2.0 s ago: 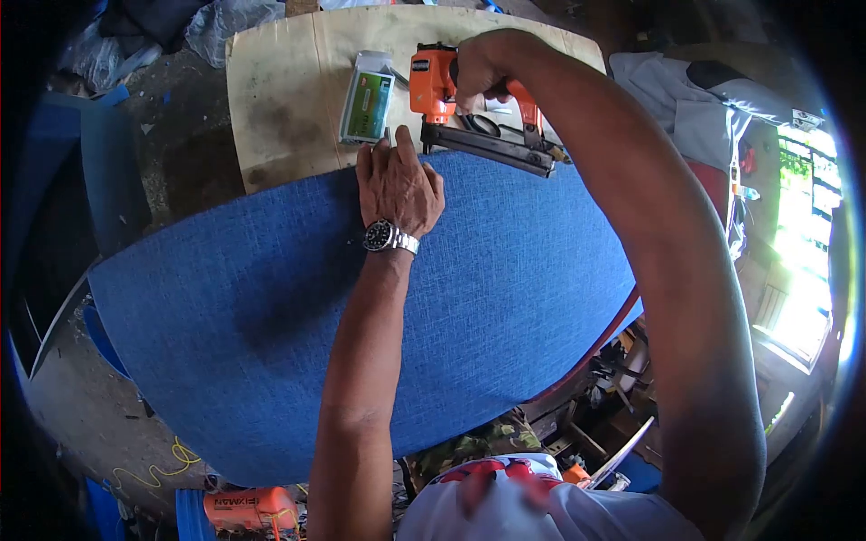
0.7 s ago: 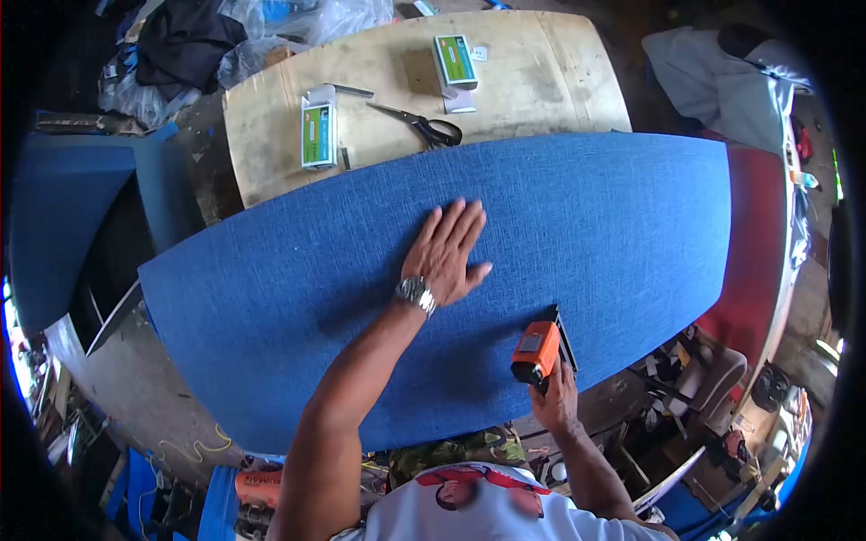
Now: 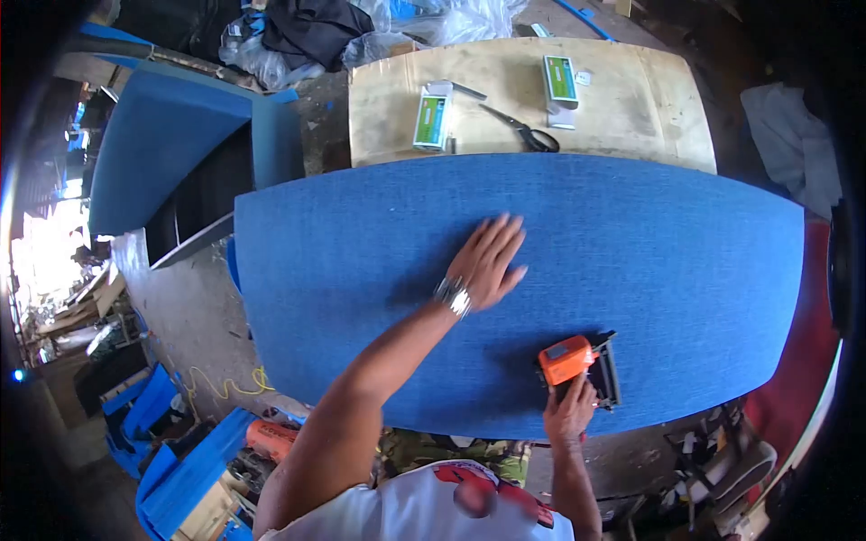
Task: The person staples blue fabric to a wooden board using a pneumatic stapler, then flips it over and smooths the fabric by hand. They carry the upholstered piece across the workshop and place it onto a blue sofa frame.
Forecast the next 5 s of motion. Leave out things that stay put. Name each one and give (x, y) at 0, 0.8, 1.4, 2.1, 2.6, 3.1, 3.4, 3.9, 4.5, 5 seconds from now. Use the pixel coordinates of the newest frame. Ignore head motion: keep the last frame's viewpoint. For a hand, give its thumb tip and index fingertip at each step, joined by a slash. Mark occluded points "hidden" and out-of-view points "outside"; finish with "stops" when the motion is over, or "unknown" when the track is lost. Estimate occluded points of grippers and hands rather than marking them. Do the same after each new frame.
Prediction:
orange pneumatic stapler: (579, 365) (573, 369) (573, 369) (573, 357) (437, 122) (373, 111) (386, 116) (380, 124) (426, 276) (426, 276)
left hand: (523, 268)/(521, 230) (389, 263)/(385, 226) (387, 181)/(382, 152) (375, 180)/(368, 154) (371, 179)/(361, 157) (373, 179)/(364, 153) (375, 180)/(359, 147) (368, 174)/(349, 142) (326, 384)/(327, 363) (306, 280)/(302, 252)
right hand: (554, 391)/(587, 367) (399, 258)/(399, 227) (387, 200)/(389, 175) (551, 381)/(571, 367) (431, 148)/(438, 107) (360, 118)/(377, 99) (375, 121)/(389, 106) (365, 144)/(385, 111) (371, 339)/(375, 307) (316, 268)/(310, 248)

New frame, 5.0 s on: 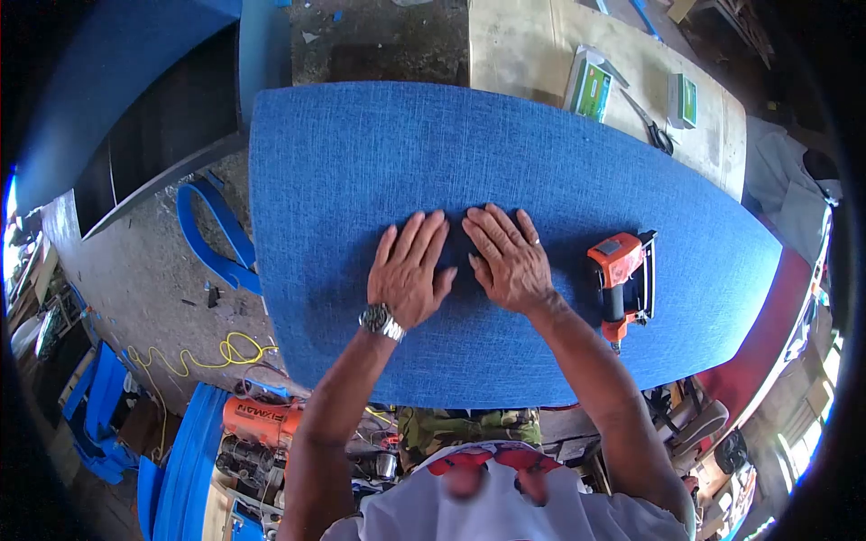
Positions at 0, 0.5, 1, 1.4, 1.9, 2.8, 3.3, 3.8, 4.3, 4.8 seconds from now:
orange pneumatic stapler: (622, 280) (622, 280) (622, 280) (622, 280) (622, 280) (630, 278) (636, 276) (619, 98) (560, 82) (551, 79)
left hand: (447, 270)/(442, 225) (480, 118)/(457, 50) (479, 108)/(453, 107) (481, 101)/(446, 125) (475, 108)/(446, 125) (515, 147)/(487, 122) (501, 118)/(486, 111) (480, 121)/(474, 116) (477, 121)/(472, 116) (467, 114)/(453, 94)
right hand: (478, 255)/(469, 223) (485, 107)/(518, 74) (504, 117)/(515, 114) (474, 283)/(476, 246) (471, 150)/(492, 112) (621, 302)/(636, 278) (621, 303)/(647, 291) (603, 84)/(632, 71) (547, 82)/(571, 74) (536, 81)/(562, 73)

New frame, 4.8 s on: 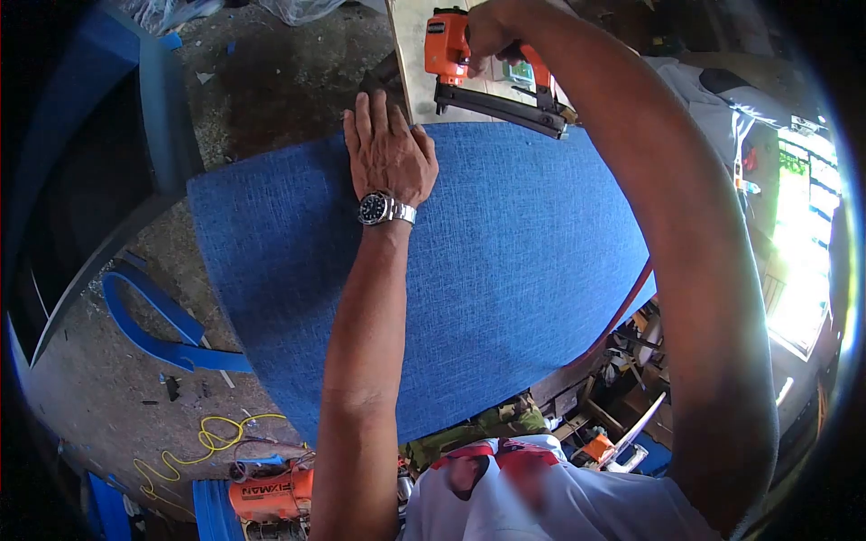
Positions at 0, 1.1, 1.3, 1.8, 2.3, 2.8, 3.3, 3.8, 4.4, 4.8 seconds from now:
orange pneumatic stapler: (484, 73) (613, 372) (638, 363) (647, 375) (660, 411) (678, 529) (683, 530) (683, 518) (596, 500) (585, 512)
small yellow folded wedge: hidden hidden hidden hidden hidden (672, 493) (681, 486) (677, 487) (650, 487) (632, 487)
left hand: (414, 125)/(393, 107) (472, 203)/(457, 187) (575, 357)/(571, 343) (619, 387)/(593, 388) (627, 414)/(619, 401) (694, 502)/(697, 475) (698, 503)/(701, 477) (690, 500)/(694, 473) (612, 482)/(622, 464) (594, 501)/(613, 483)
right hand: (474, 79)/(495, 66) (609, 376)/(603, 372) (646, 352)/(632, 350) (671, 398)/(660, 389) (683, 454)/(675, 424) (677, 488)/(674, 478) (679, 482)/(683, 480) (672, 483)/(680, 480) (660, 472)/(664, 471) (621, 457)/(620, 449)

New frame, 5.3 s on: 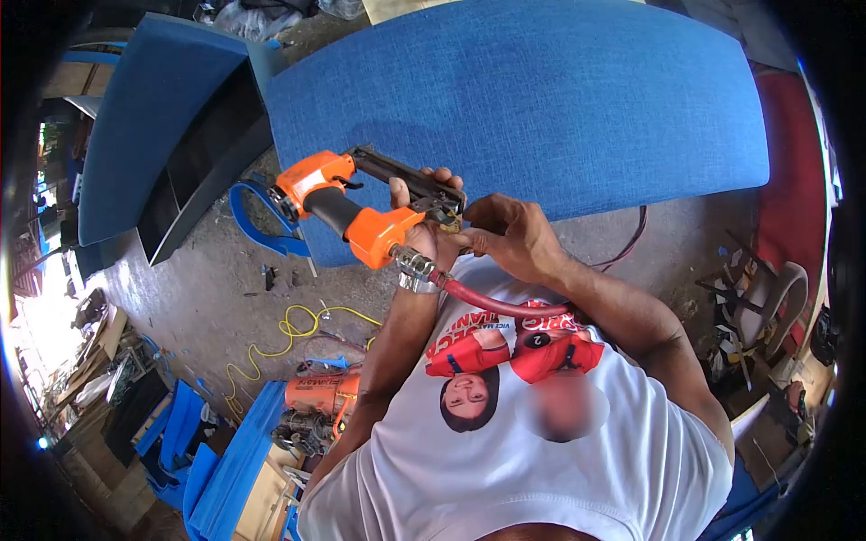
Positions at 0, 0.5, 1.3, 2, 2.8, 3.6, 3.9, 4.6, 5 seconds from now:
orange pneumatic stapler: (360, 203) (362, 210) (375, 195) (372, 191) (373, 191) (369, 191) (371, 189) (372, 198) (370, 204)
small yellow folded wedge: (451, 226) (455, 219) (462, 208) (468, 200) (475, 206) (486, 214) (484, 206) (498, 183) (505, 172)
left hand: (388, 187)/(427, 174) (391, 198)/(428, 187) (402, 183)/(434, 178) (399, 179)/(435, 168) (403, 177)/(440, 168) (404, 176)/(446, 167) (404, 175)/(444, 166) (410, 189)/(448, 189) (400, 190)/(436, 178)
right hand: (464, 233)/(465, 227) (474, 240)/(478, 230) (475, 212)/(469, 218) (481, 208)/(478, 204) (484, 206)/(478, 217) (493, 222)/(492, 217) (496, 220)/(494, 207) (492, 226)/(487, 217) (516, 173)/(510, 178)

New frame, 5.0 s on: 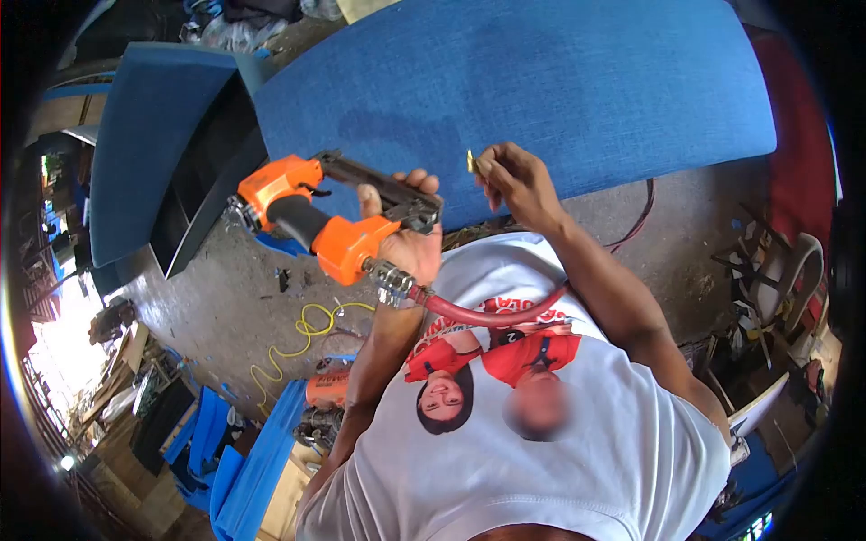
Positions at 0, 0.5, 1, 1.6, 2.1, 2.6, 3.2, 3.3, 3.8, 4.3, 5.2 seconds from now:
orange pneumatic stapler: (332, 212) (338, 219) (357, 191) (346, 193) (304, 229) (290, 246) (292, 240) (293, 240) (295, 237) (300, 230) (287, 243)
small yellow folded wedge: (471, 162) hidden hidden hidden hidden (445, 250) (440, 245) (442, 248) (449, 264) (442, 257) hidden
left hand: (359, 194)/(396, 178) (353, 208)/(383, 195) (353, 212)/(382, 201) (351, 216)/(373, 204) (321, 227)/(366, 198) (310, 235)/(365, 194) (323, 228)/(374, 193) (327, 230)/(377, 198) (340, 239)/(390, 208) (348, 233)/(393, 206) (304, 252)/(354, 184)
right hand: (483, 162)/(478, 167) (492, 123)/(489, 117) (486, 177)/(474, 168) (521, 253)/(507, 245) (517, 234)/(513, 229) (456, 252)/(451, 242) (459, 237)/(449, 230) (460, 241)/(452, 232) (466, 256)/(457, 250) (460, 258)/(453, 252) (456, 222)/(441, 205)

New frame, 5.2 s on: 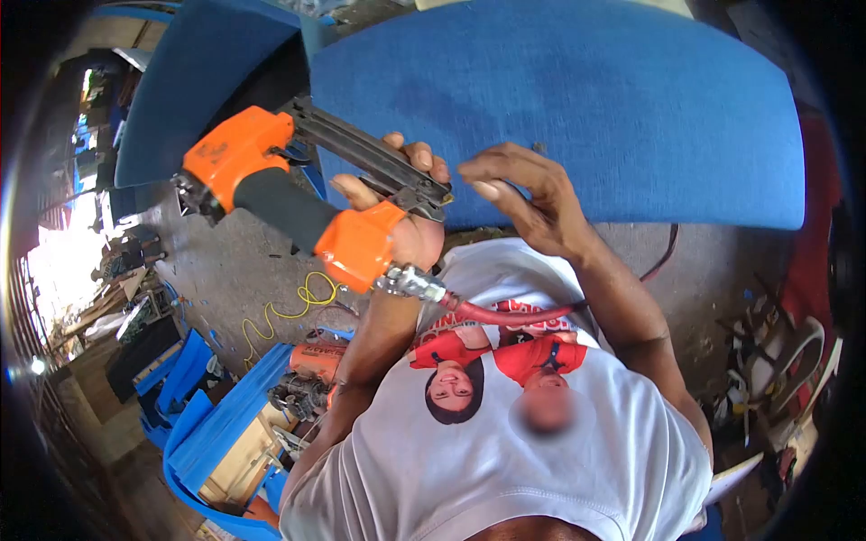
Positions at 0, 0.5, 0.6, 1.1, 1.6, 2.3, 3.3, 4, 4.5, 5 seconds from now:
orange pneumatic stapler: (311, 192) (441, 129) (466, 130) (454, 200) (408, 213) (381, 198) (520, 159) stops
left hand: (328, 185)/(391, 137) (444, 181)/(444, 161) (464, 195)/(457, 174) (314, 183)/(307, 184) (340, 222)/(342, 223) (344, 61)/(343, 49) (395, 49)/(405, 63) (395, 57)/(408, 71) (384, 46)/(405, 63) (371, 72)/(378, 58)
right hand: (478, 194)/(467, 174) (425, 169)/(423, 140) (447, 155)/(448, 134) (399, 216)/(405, 214) (361, 242)/(381, 224) (337, 205)/(351, 186) (481, 282)/(478, 280) (434, 115)/(457, 130) (392, 60)/(420, 54) (381, 72)/(408, 63)

